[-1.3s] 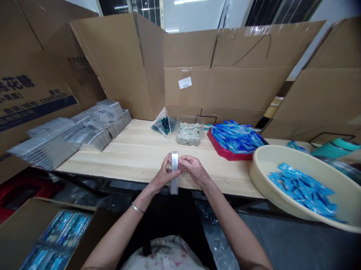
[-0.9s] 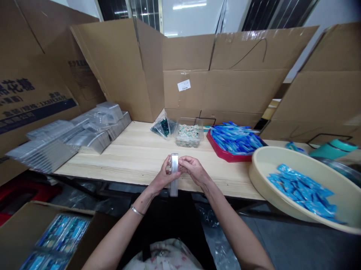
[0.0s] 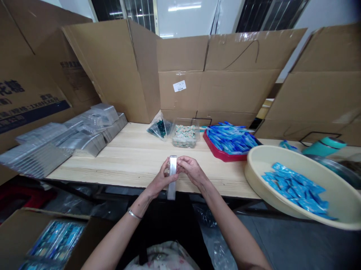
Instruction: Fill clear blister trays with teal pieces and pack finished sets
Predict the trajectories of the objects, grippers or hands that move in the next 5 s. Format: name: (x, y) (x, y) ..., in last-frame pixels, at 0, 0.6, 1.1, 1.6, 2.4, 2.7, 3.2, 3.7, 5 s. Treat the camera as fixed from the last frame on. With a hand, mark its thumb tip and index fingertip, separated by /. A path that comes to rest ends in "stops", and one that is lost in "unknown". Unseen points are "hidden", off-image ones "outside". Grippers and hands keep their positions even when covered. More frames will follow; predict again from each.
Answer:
stack of clear blister trays: (172, 177) (141, 174) (114, 194) (105, 200) hidden hidden (175, 175) (150, 191) (140, 184)
clear blister tray: hidden (181, 166) (154, 152) (138, 149) hidden hidden hidden hidden hidden
left hand: (177, 175)/(172, 159) (140, 168)/(146, 166) (110, 189)/(119, 184) (100, 194)/(113, 187) unknown
right hand: (178, 160)/(176, 163) (188, 148)/(187, 150) (146, 143)/(146, 144) (135, 156)/(132, 156) (135, 171)/(140, 174) (188, 189)/(179, 174) (217, 189)/(211, 184) (152, 177)/(153, 180) (140, 168)/(141, 171)

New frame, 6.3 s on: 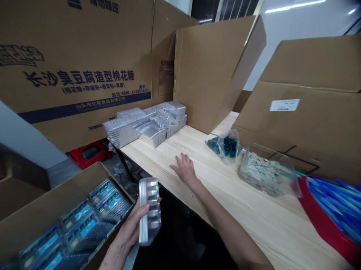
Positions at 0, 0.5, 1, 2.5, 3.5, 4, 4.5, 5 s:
stack of clear blister trays: (149, 211) (160, 197) (180, 200) (185, 204) (165, 205) (175, 202) (186, 207) (190, 209)
left hand: (149, 201)/(152, 190) (160, 194)/(162, 181) (186, 197)/(175, 173) (191, 201)/(186, 179) (169, 199)/(165, 184) (178, 198)/(176, 181) (193, 205)/(182, 178) (193, 203)/(190, 184)
right hand: (172, 165)/(177, 157) (174, 157)/(176, 153) (185, 183)/(184, 186) (193, 182)/(190, 184) (195, 168)/(192, 168) (191, 168)/(188, 166) (194, 191)/(192, 192) (200, 190)/(198, 193)

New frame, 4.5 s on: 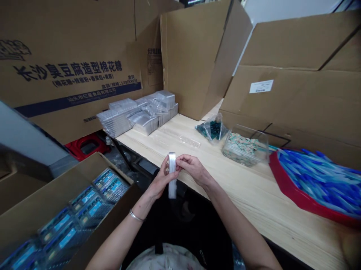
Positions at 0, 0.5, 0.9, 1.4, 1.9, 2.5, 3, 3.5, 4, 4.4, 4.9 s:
stack of clear blister trays: (172, 175) (174, 175) (150, 178) (155, 180) (181, 169) (188, 167) (185, 166) (181, 166) (145, 178) (138, 180) (154, 174)
clear blister tray: hidden hidden hidden hidden hidden hidden (197, 162) (210, 149) (186, 156) (185, 162) hidden
left hand: (177, 172)/(170, 155) (176, 171)/(176, 159) (152, 172)/(154, 169) (155, 174)/(158, 170) (185, 164)/(181, 152) (185, 163)/(189, 163) (178, 161)/(187, 159) (169, 159)/(183, 154) (130, 172)/(151, 161) (123, 177)/(141, 163) (140, 170)/(156, 163)
right hand: (176, 161)/(176, 163) (181, 160)/(181, 163) (179, 160)/(177, 162) (175, 163)/(174, 165) (185, 154)/(184, 158) (189, 153)/(188, 157) (198, 148)/(197, 151) (207, 138)/(207, 141) (184, 155)/(182, 157) (179, 168)/(175, 163) (171, 163)/(170, 160)

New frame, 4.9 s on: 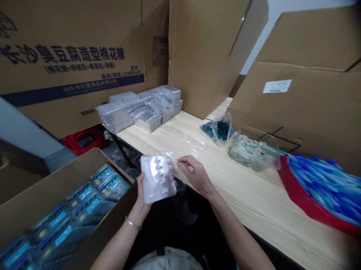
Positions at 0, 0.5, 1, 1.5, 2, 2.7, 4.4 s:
stack of clear blister trays: (158, 177) (180, 178) (187, 180) (168, 183) (166, 184) (177, 186) hidden
clear blister tray: hidden (199, 172) (211, 168) (212, 163) hidden hidden hidden
clear tub of pale small pieces: (252, 151) (252, 151) (252, 151) (252, 151) (254, 148) (257, 147) (262, 151)
left hand: (143, 172)/(160, 165) (176, 175)/(184, 175) (181, 174)/(193, 170) (160, 174)/(174, 167) (159, 180)/(167, 167) (166, 176)/(181, 170) unknown
right hand: (178, 166)/(176, 162) (184, 183)/(183, 182) (219, 181)/(213, 181) (219, 170)/(214, 166) (255, 160)/(252, 151) (240, 161)/(237, 154) (229, 174)/(227, 177)

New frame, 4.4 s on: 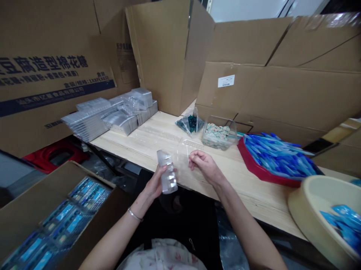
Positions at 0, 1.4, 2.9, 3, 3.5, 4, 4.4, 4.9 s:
stack of clear blister trays: hidden (172, 180) (174, 177) (169, 178) (175, 183) (192, 185) (192, 185) (179, 184)
clear blister tray: hidden hidden (194, 166) (220, 178) (215, 161) hidden hidden hidden
clear blister tray: hidden hidden hidden hidden hidden hidden (200, 189) (212, 185)
right hand: (189, 156)/(190, 159) (176, 167)/(176, 170) (204, 165)/(202, 167) (226, 165)/(224, 166) (215, 165)/(211, 165) (199, 174)/(197, 176) (204, 174)/(203, 177) (222, 189)/(216, 192)

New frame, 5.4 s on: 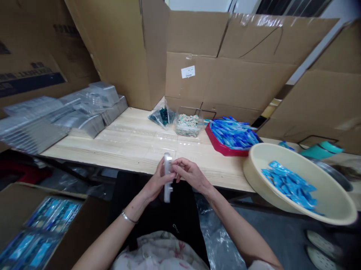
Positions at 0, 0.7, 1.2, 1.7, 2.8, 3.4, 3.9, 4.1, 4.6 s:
stack of clear blister trays: (168, 178) (167, 177) (166, 177) (163, 178) (139, 174) (137, 173) (136, 169) (132, 168) (103, 168)
clear blister tray: hidden hidden (195, 173) (218, 177) (195, 166) (195, 166) (195, 166) (195, 166) hidden
clear blister tray: hidden hidden hidden hidden hidden hidden (140, 171) (137, 170) (131, 120)
right hand: (174, 167)/(171, 166) (174, 163)/(173, 167) (201, 170)/(199, 172) (225, 180)/(221, 181) (139, 160)/(141, 163) (138, 160)/(138, 162) (138, 157)/(141, 159) (134, 158)/(138, 159) (130, 122)/(129, 123)

